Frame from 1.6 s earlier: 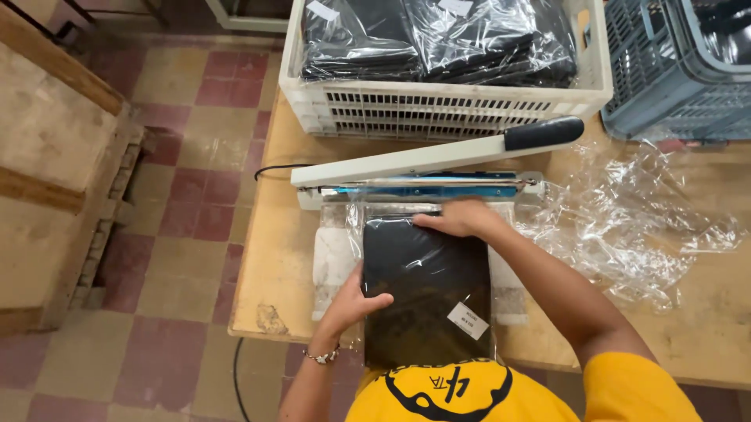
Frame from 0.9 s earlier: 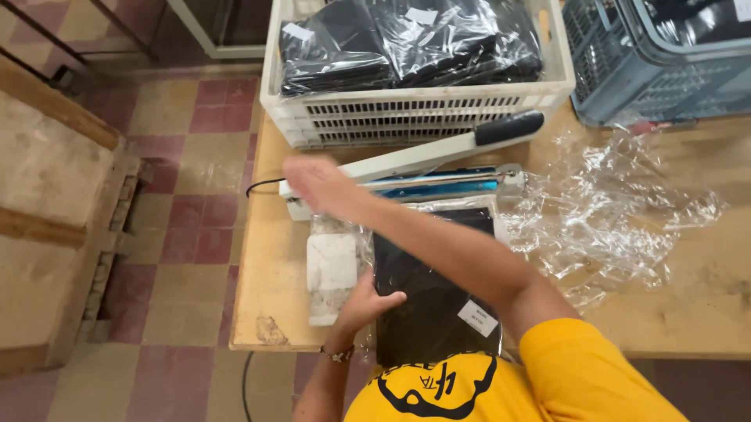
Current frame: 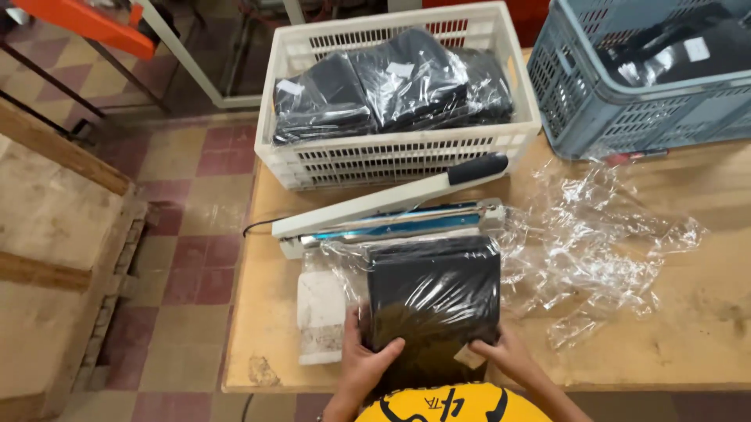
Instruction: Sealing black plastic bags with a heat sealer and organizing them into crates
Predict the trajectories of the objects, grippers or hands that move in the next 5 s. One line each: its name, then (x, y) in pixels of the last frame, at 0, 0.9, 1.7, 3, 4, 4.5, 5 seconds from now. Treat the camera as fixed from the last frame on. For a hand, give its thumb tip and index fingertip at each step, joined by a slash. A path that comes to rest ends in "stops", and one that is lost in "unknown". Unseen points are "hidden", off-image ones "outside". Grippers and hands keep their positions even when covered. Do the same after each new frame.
black bag pack in clear wrap: (434, 312) (455, 42) (464, 97) stops
black bag pack in clear wrap: (681, 53) (681, 53) (681, 53) (681, 53) (677, 56) (667, 35) outside
blue plastic crate: (645, 76) (645, 76) (645, 76) (645, 76) (679, 61) (685, 57) (610, 110)
left hand: (401, 337)/(371, 301) (421, 1)/outside (381, 149)/(381, 121) (725, 95)/(728, 86) outside outside unknown
right hand: (467, 345)/(472, 316) (502, 37)/(519, 13) (420, 209)/(432, 217) (732, 111)/outside outside outside outside

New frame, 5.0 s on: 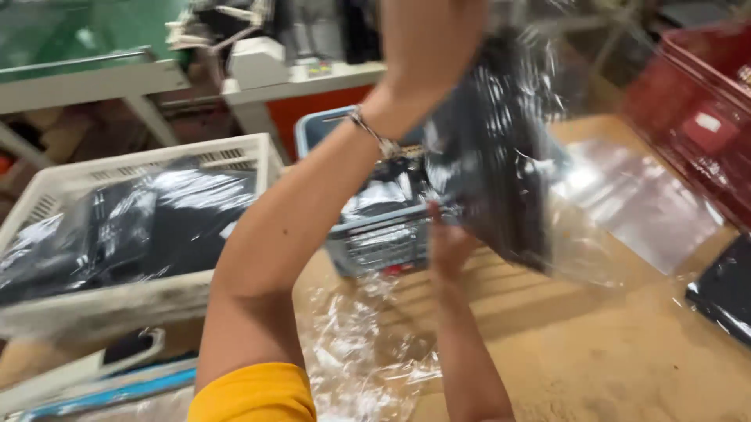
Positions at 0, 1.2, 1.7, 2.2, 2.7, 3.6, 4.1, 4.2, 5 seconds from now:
black bag pack in clear wrap: (493, 152) outside outside outside outside outside outside outside outside
right hand: (433, 204)/(464, 203) outside (201, 356)/(206, 357) (224, 339)/(231, 340) (203, 371)/(215, 369) (230, 336)/(238, 349) (225, 320)/(234, 329) (223, 319)/(232, 328) (213, 342)/(222, 344)

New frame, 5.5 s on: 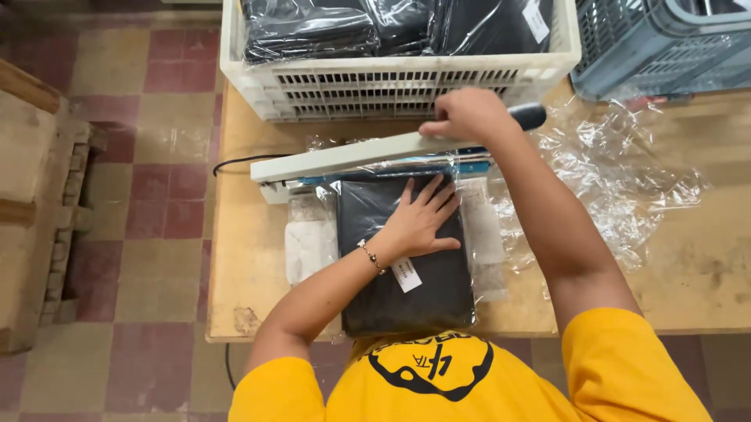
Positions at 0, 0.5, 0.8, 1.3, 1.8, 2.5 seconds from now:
left hand: (461, 245)/(459, 196) (461, 239)/(458, 195) (461, 228)/(457, 189) (425, 270)/(410, 229) (399, 230)/(375, 185) (391, 196)/(362, 175)
right hand: (419, 129)/(451, 126) (422, 146)/(445, 138) (422, 141)/(444, 132) (425, 172)/(431, 161) (415, 228)/(415, 178) (434, 124)/(455, 118)

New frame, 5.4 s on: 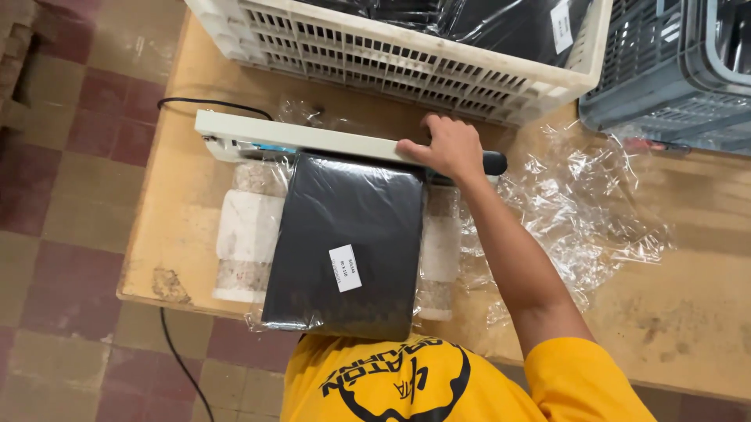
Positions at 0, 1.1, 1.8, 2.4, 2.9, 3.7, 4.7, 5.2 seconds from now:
black bag pack in clear wrap: (346, 244) (346, 244) (345, 253) (346, 273) (336, 286) (347, 283) (296, 265) outside
heat sealer arm with black handle: (350, 143) (355, 135) (363, 124) stops
clear plastic offcut strip: hidden hidden (363, 158) (297, 157) (113, 157) (261, 178) (417, 216) (518, 240)
right hand: (400, 145)/(426, 128) (416, 113)/(425, 112) (410, 195)/(440, 196) (310, 159)/(342, 162) (178, 134)/(175, 149) (382, 252)/(409, 218) (362, 272)/(364, 241) (525, 268)/(540, 247)

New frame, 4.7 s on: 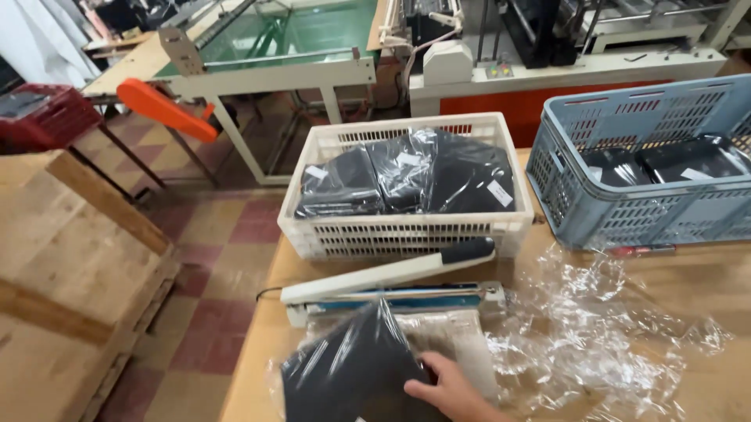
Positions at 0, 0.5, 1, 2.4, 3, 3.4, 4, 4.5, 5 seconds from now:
black bag pack in clear wrap: (352, 373) (347, 143) (385, 171) hidden hidden hidden (386, 188) stops
black bag pack in clear wrap: (610, 168) (610, 168) (610, 168) (591, 174) (577, 178) (609, 186) outside outside (422, 398)
blue plastic crate: (651, 164) (651, 164) (651, 164) (684, 156) (673, 151) (677, 153) (605, 201) stops
clear plastic offcut strip: (437, 325) (515, 324) hidden hidden hidden hidden hidden hidden hidden
right hand: (407, 385)/(406, 361) (539, 353)/(546, 333) outside (707, 203)/(721, 179) (729, 190)/(724, 173) (726, 188)/(729, 171) (712, 190)/outside (741, 321)/outside (452, 371)/(464, 357)

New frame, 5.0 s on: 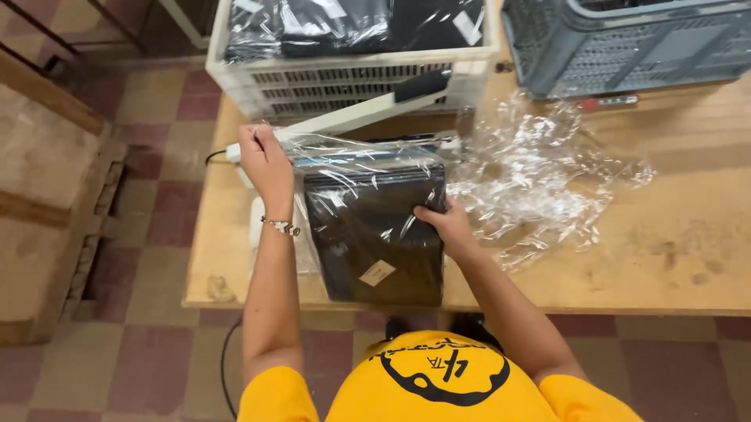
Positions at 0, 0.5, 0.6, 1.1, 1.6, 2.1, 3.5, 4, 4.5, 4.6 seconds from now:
black bag pack in clear wrap: (378, 234) (376, 251) (376, 251) (370, 249) (380, 250) (381, 249) (367, 246) (367, 247) (373, 253) (373, 251)
left hand: (260, 125)/(270, 137) (256, 182)/(257, 193) (291, 206)/(291, 213) (297, 187)/(292, 193) (293, 167)/(292, 175) (286, 162)/(285, 172) (289, 173)/(286, 179) (315, 126)/(308, 133) (307, 144)/(308, 143) (308, 134)/(310, 136)
right hand: (407, 210)/(419, 198) (400, 194)/(410, 185) (401, 189)/(410, 180) (402, 147)/(407, 147) (424, 128)/(422, 132) (431, 127)/(428, 128) (408, 151)/(411, 152) (401, 130)/(411, 135) (415, 133)/(423, 134) (415, 132)/(423, 132)

